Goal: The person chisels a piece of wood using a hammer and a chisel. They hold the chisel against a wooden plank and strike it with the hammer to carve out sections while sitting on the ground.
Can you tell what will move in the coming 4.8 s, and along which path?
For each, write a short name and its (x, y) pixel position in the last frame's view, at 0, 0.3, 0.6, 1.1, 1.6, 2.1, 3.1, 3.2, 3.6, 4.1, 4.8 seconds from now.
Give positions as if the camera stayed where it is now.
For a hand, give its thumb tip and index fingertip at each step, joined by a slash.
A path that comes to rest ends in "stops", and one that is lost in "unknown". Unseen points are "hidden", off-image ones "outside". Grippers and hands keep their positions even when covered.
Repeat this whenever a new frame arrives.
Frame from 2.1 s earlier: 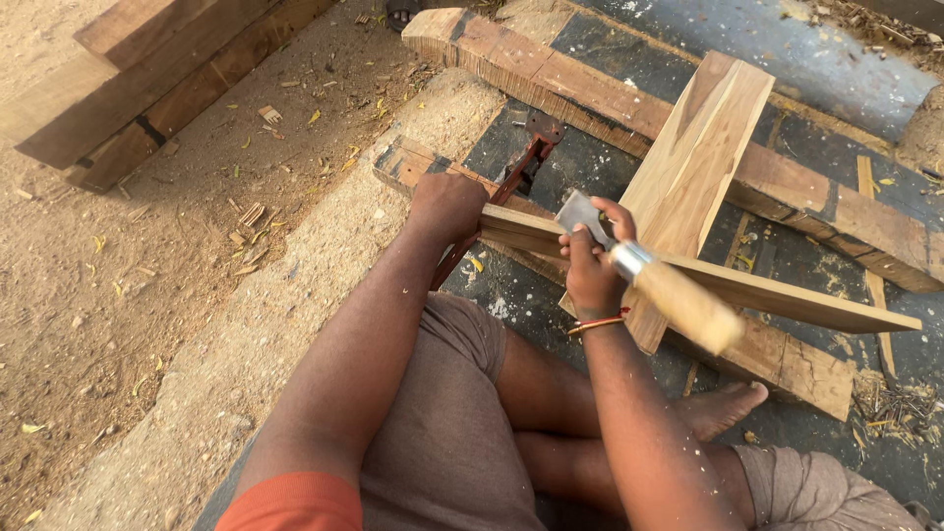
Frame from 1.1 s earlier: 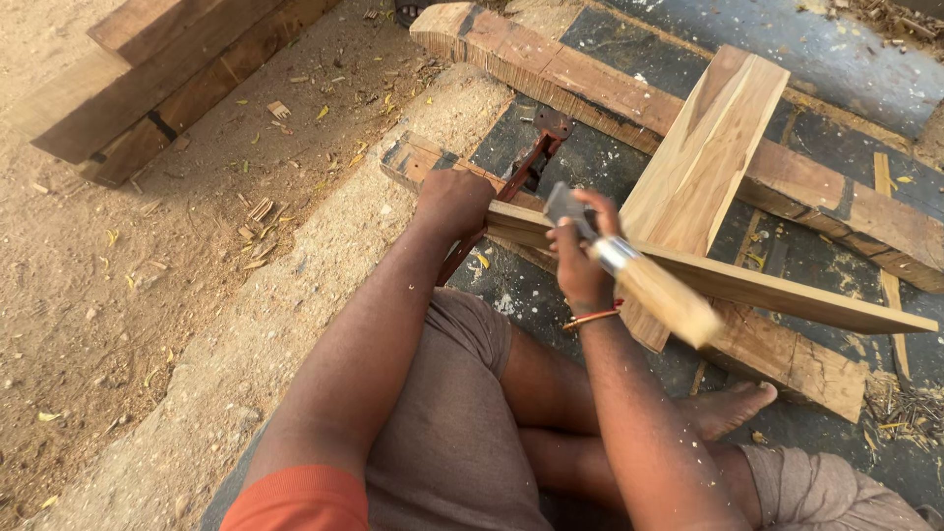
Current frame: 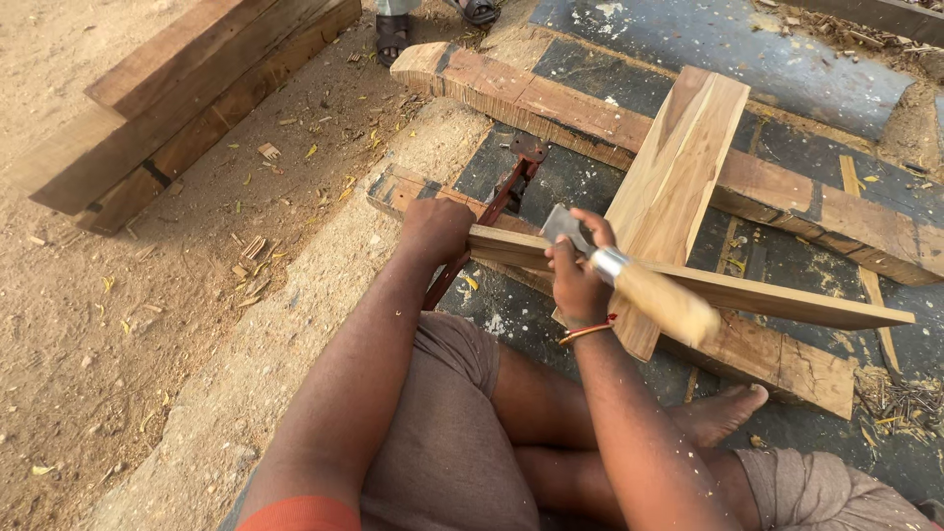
wide chisel with wooden handle: (628, 277) (631, 283) (625, 271) (632, 267) (643, 274) (656, 282) (639, 276) (647, 283) (639, 274) (647, 273) (651, 276)
long narrow wooden plank: (693, 286) (691, 283) (707, 289) (721, 290) (712, 283) (709, 285) (690, 280) (691, 283) (702, 285) (715, 286) (710, 282)
left hand: (457, 235)/(460, 234) (456, 235)/(460, 233) (458, 237)/(460, 233) (456, 239)/(458, 234) (457, 238)/(459, 231) (454, 238)/(457, 237) (516, 249)/(510, 241) (514, 246)/(510, 240) stops
right hand: (558, 237)/(569, 213) (563, 236)/(576, 211) (557, 245)/(570, 218) (566, 242)/(576, 215) (573, 240)/(585, 214) (580, 240)/(592, 216) (584, 242)/(597, 218) (582, 248)/(598, 221) (579, 250)/(591, 223) (581, 251)/(594, 225) (585, 253)/(599, 225)

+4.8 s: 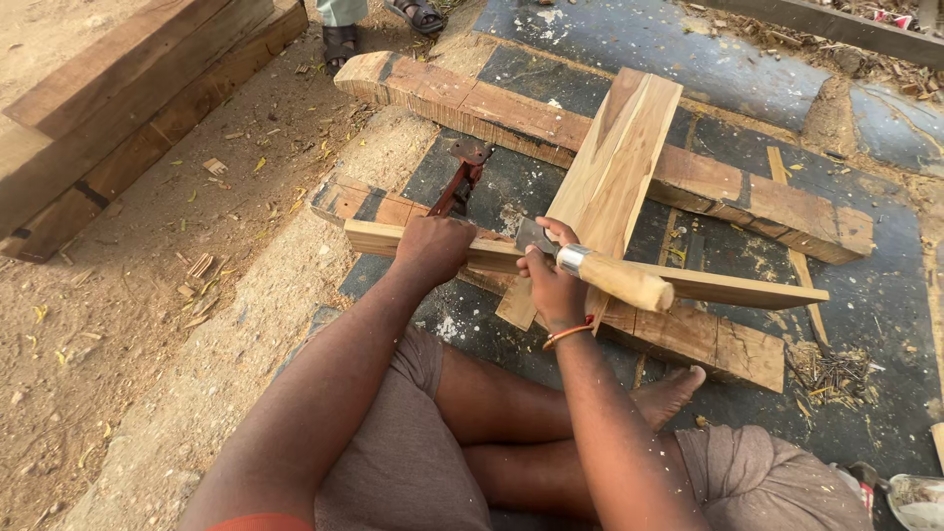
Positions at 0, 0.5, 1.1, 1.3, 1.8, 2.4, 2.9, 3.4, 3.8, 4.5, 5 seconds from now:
wide chisel with wooden handle: (594, 268) (604, 268) (614, 290) (616, 287) (619, 290) (625, 273) (625, 283) (620, 293) (621, 279) (618, 290) (618, 297)
long narrow wooden plank: (649, 271) (695, 289) (633, 274) (636, 277) (633, 272) (521, 258) (514, 258) stops
right hand: (533, 251)/(543, 223) (541, 248)/(552, 223) (550, 247)/(564, 223) (548, 247)/(560, 223) (558, 247)/(573, 223) (559, 251)/(569, 229) (556, 253)/(568, 231) (555, 251)/(569, 228) (556, 249)/(571, 227) (551, 255)/(564, 233) (549, 251)/(563, 227)

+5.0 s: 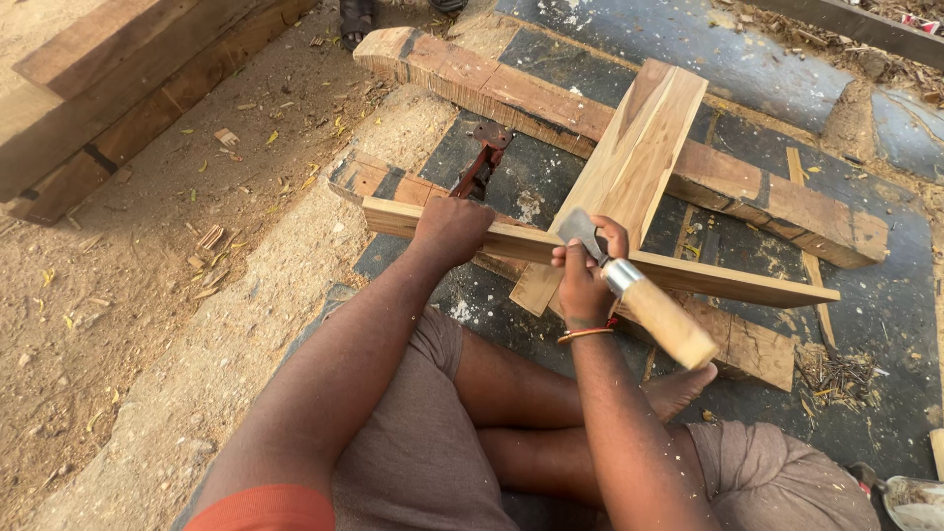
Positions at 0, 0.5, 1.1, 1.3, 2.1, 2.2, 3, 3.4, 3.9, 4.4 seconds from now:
wide chisel with wooden handle: (637, 291) (630, 287) (616, 271) (609, 271) (618, 277) (603, 272) (610, 266) (609, 263) (621, 263) (628, 271)
long narrow wooden plank: (531, 245) (527, 244) (516, 242) (514, 240) (517, 240) (511, 237) (513, 237) (513, 238) (520, 240) (525, 242)
right hand: (570, 240)/(586, 216) (564, 240)/(580, 218) (551, 242)/(563, 218) (549, 241)/(562, 215) (550, 235)/(564, 211) (547, 237)/(559, 213) (545, 235)/(556, 210) (546, 237)/(556, 211) (559, 238)/(570, 214) (561, 239)/(575, 215)

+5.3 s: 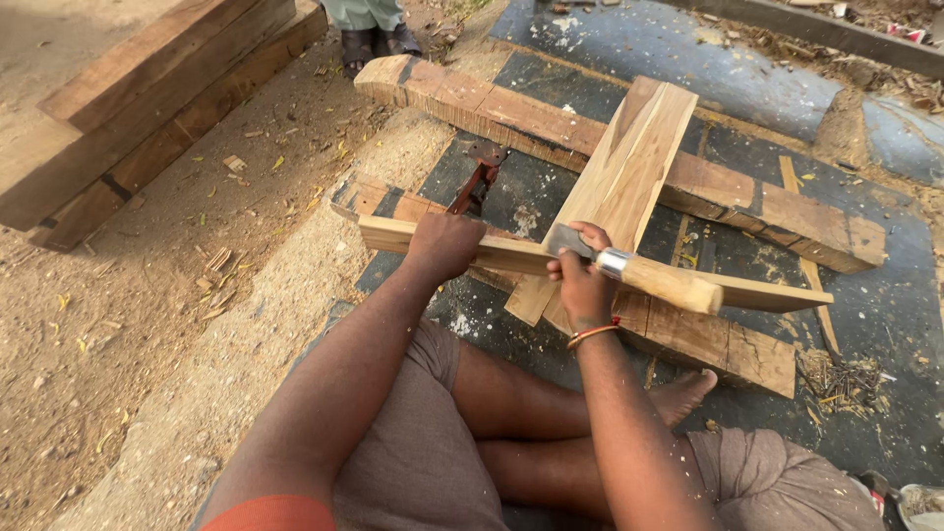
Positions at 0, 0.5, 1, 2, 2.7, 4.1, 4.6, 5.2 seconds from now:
wide chisel with wooden handle: (633, 270) (636, 272) (648, 269) (643, 287) (643, 287) (644, 290) (643, 289) (650, 283)
left hand: (468, 249)/(470, 242) (480, 251)/(480, 233) (497, 254)/(495, 238) (496, 256)/(492, 238) (493, 256)/(485, 240) stops
right hand: (566, 249)/(576, 223) (565, 248)/(576, 224) (574, 243)/(588, 220) (575, 244)/(590, 222) (578, 246)/(592, 223) stops

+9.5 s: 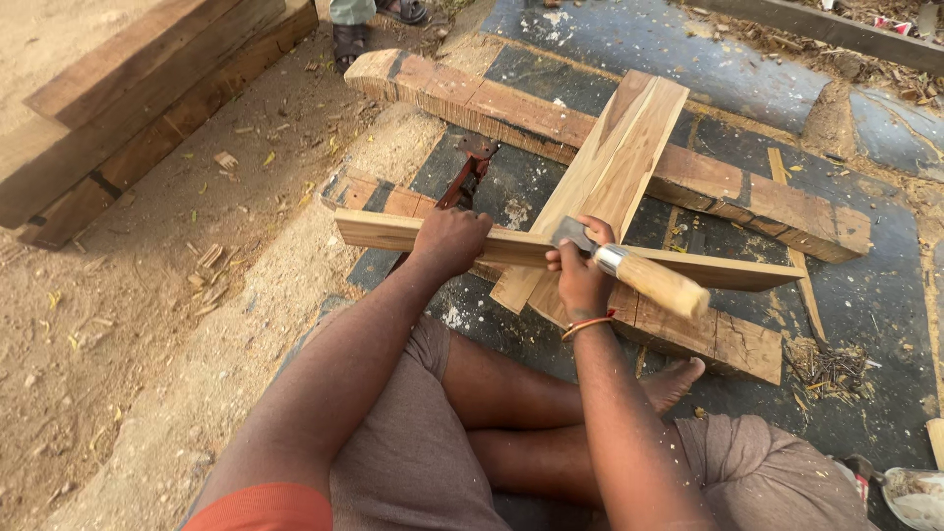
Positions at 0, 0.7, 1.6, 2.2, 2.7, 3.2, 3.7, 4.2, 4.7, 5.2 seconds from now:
wide chisel with wooden handle: (628, 268) (589, 343) (623, 290) (608, 284) (604, 278) (610, 276) (615, 279) (620, 292) (607, 292) (605, 280)
long narrow wooden plank: (528, 249) (514, 327) (518, 262) (515, 247) (510, 249) (514, 252) (516, 251) (523, 255) (515, 254) (509, 252)
left hand: (474, 247)/(473, 233) (469, 332)/(460, 306) (461, 261)/(462, 242) (463, 248)/(463, 226) (464, 254)/(460, 230) stops
right hand: (566, 240)/(582, 219) (539, 321)/(549, 298) (560, 248)/(568, 226) (553, 241)/(564, 218) (551, 246)/(563, 223) (557, 247)/(569, 224) (562, 250)/(577, 228) (563, 246)/(576, 224) (555, 247)/(568, 226) (555, 249)/(569, 227)

